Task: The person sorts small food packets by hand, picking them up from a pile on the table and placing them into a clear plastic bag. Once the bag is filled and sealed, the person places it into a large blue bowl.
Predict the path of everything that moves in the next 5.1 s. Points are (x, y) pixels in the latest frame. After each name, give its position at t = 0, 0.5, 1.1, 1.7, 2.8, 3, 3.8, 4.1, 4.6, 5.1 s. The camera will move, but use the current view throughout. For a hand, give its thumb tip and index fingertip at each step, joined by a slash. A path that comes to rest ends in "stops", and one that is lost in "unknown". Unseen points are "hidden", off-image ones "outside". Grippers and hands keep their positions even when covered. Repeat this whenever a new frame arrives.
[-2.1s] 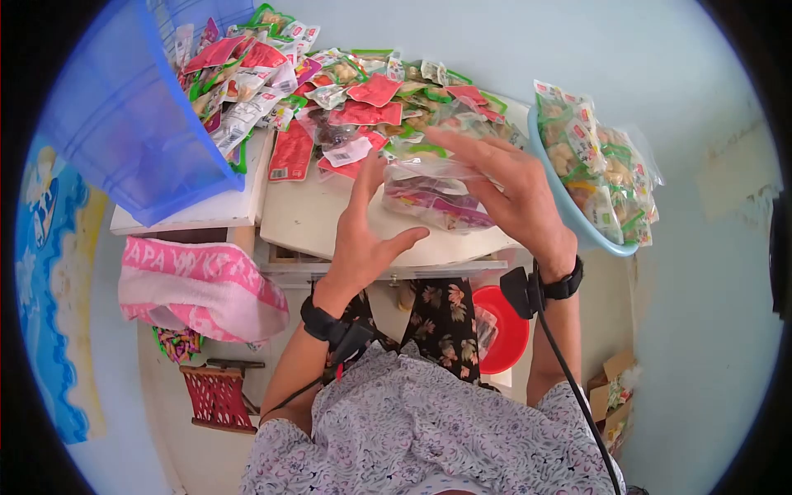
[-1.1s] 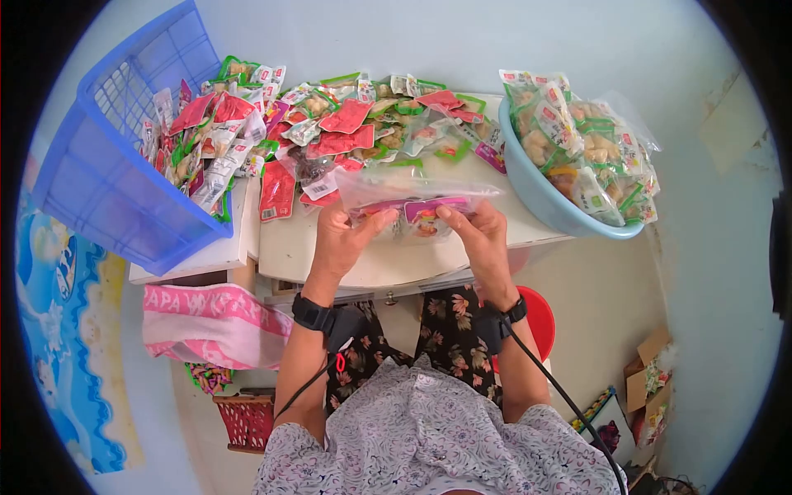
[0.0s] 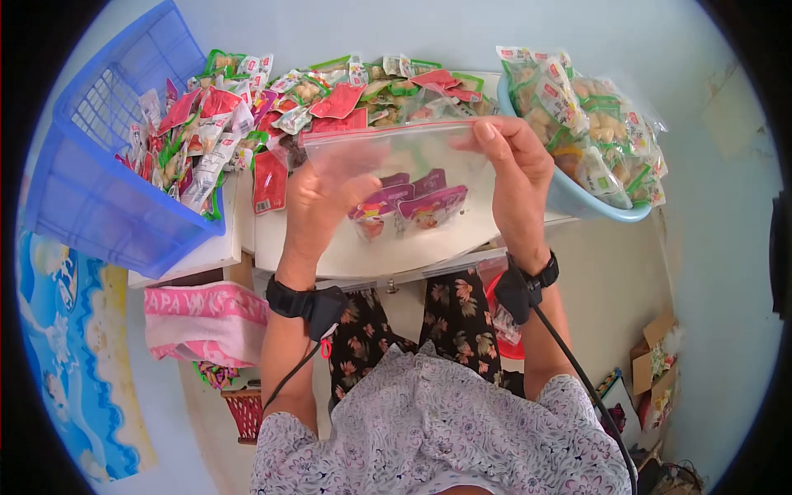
clear zip bag of purple packets: (398, 183) (389, 169) (396, 171) (394, 181) (401, 183) (401, 195) (406, 204) (407, 201) (408, 204) (405, 197)
left hand: (371, 180)/(370, 145) (389, 208)/(385, 199) (388, 220)/(386, 209) (386, 235)/(384, 220) (358, 180)/(366, 167) (350, 175)/(326, 140) (375, 218)/(367, 193) (375, 216)/(368, 198) stops
right hand: (484, 131)/(470, 126) (424, 219)/(474, 158) (417, 223)/(429, 187) (421, 228)/(428, 192) (449, 159)/(446, 176) (448, 169)/(451, 185) (456, 184)/(444, 193) (455, 180)/(440, 185) (457, 190)/(440, 187) (417, 222)/(429, 176)

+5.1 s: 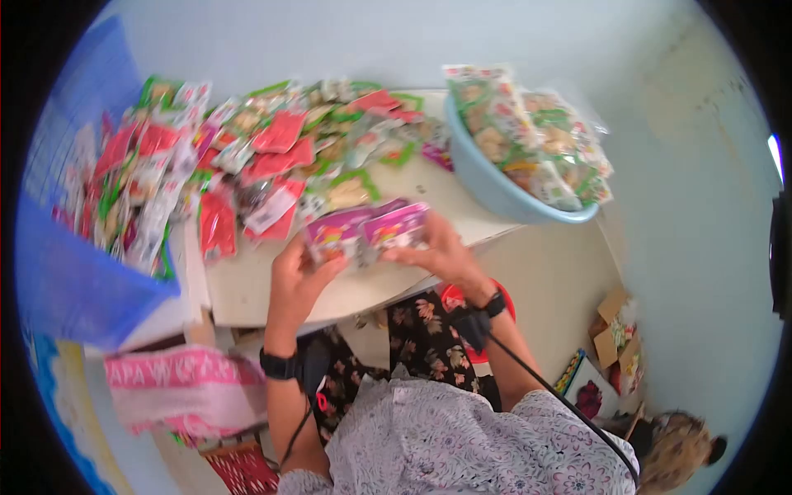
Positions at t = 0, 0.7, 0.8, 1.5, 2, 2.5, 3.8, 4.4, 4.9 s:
clear zip bag of purple packets: (368, 231) (376, 241) (367, 241) (517, 296) (488, 321) (466, 318) hidden hidden hidden
left hand: (341, 259)/(332, 235) (341, 267)/(333, 243) (343, 268)/(334, 244) (351, 260)/(346, 229) (332, 253)/(322, 230) (312, 252)/(303, 233) (324, 273)/(326, 258) (297, 311)/(299, 297) (339, 365)/(336, 359)
right hand: (385, 256)/(388, 206) (426, 257)/(429, 204) (433, 245)/(435, 188) (539, 282)/(545, 292) (502, 321)/(502, 327) (467, 328)/(467, 335) (391, 252)/(387, 242) stops

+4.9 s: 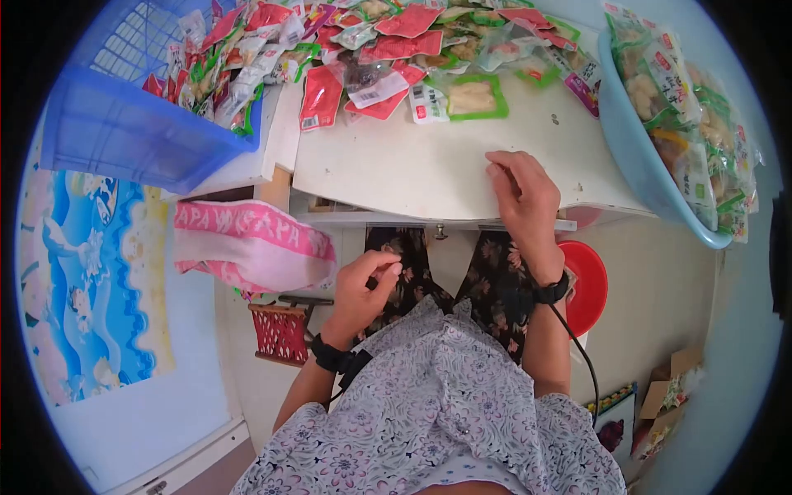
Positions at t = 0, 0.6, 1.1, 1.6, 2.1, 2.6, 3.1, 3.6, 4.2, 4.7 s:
clear zip bag with red seal line: hidden hidden hidden (335, 215) (487, 105) (485, 141) (467, 152) (442, 153) (443, 138) (460, 148)
left hand: (397, 268)/(397, 261) (342, 226)/(328, 204) (335, 208)/(326, 204) (310, 246)/(290, 240) (491, 187)/(509, 179) (476, 200)/(479, 174) (411, 168)/(413, 150) (346, 169)/(352, 167) (376, 164)/(349, 140) (472, 180)/(460, 136)
right hand: (497, 171)/(496, 159) (495, 168)/(492, 156) (494, 168)/(493, 157) (496, 169)/(494, 158) (559, 153)/(524, 142) (551, 149)/(541, 138) (554, 150)/(544, 142) (528, 143)/(525, 153) (529, 143)/(530, 146) (521, 151)/(530, 145)

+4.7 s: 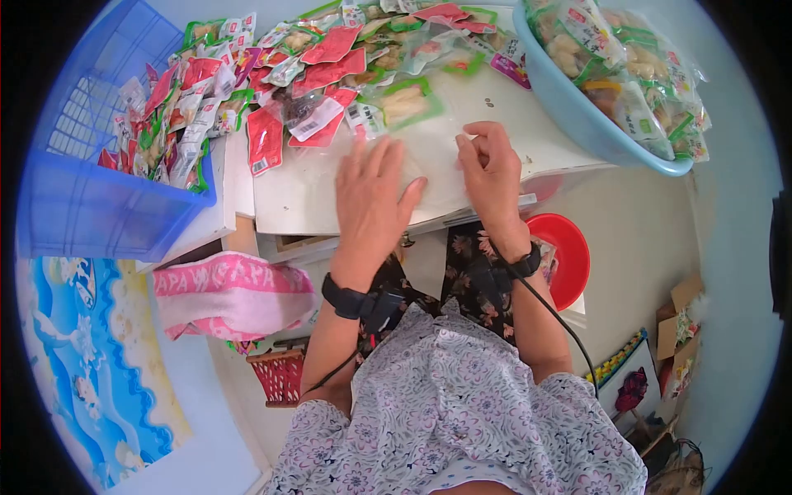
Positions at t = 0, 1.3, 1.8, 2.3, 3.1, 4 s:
clear zip bag with red seal line: (402, 155) (411, 154) (403, 159) (377, 165) (349, 160) (352, 159)
long red snack packet: (330, 72) (330, 72) (330, 72) (330, 72) (330, 72) (333, 39)
left hand: (421, 181)/(399, 143) (442, 151)/(431, 152) (419, 153)/(419, 152) (384, 171)/(384, 167) (385, 176)/(384, 170) (388, 178)/(387, 170)
right hand: (461, 141)/(468, 134) (444, 171)/(449, 122) (452, 160)/(448, 142) (449, 143)/(445, 138) (399, 51)/(388, 38) (358, 28)/(372, 24)

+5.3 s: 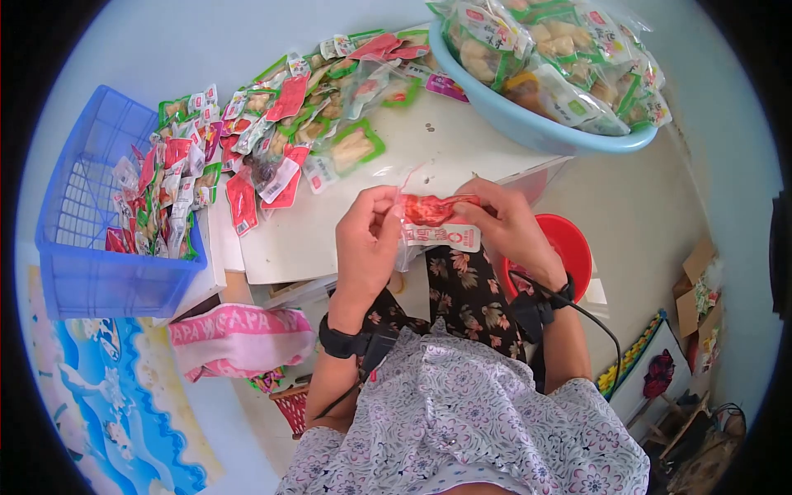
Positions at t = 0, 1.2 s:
clear zip bag with red seal line: (390, 220) (360, 218)
long red snack packet: (439, 220) (349, 231)
left hand: (398, 207)/(397, 193) (297, 212)/(284, 196)
right hand: (461, 209)/(460, 203) (404, 199)/(383, 198)

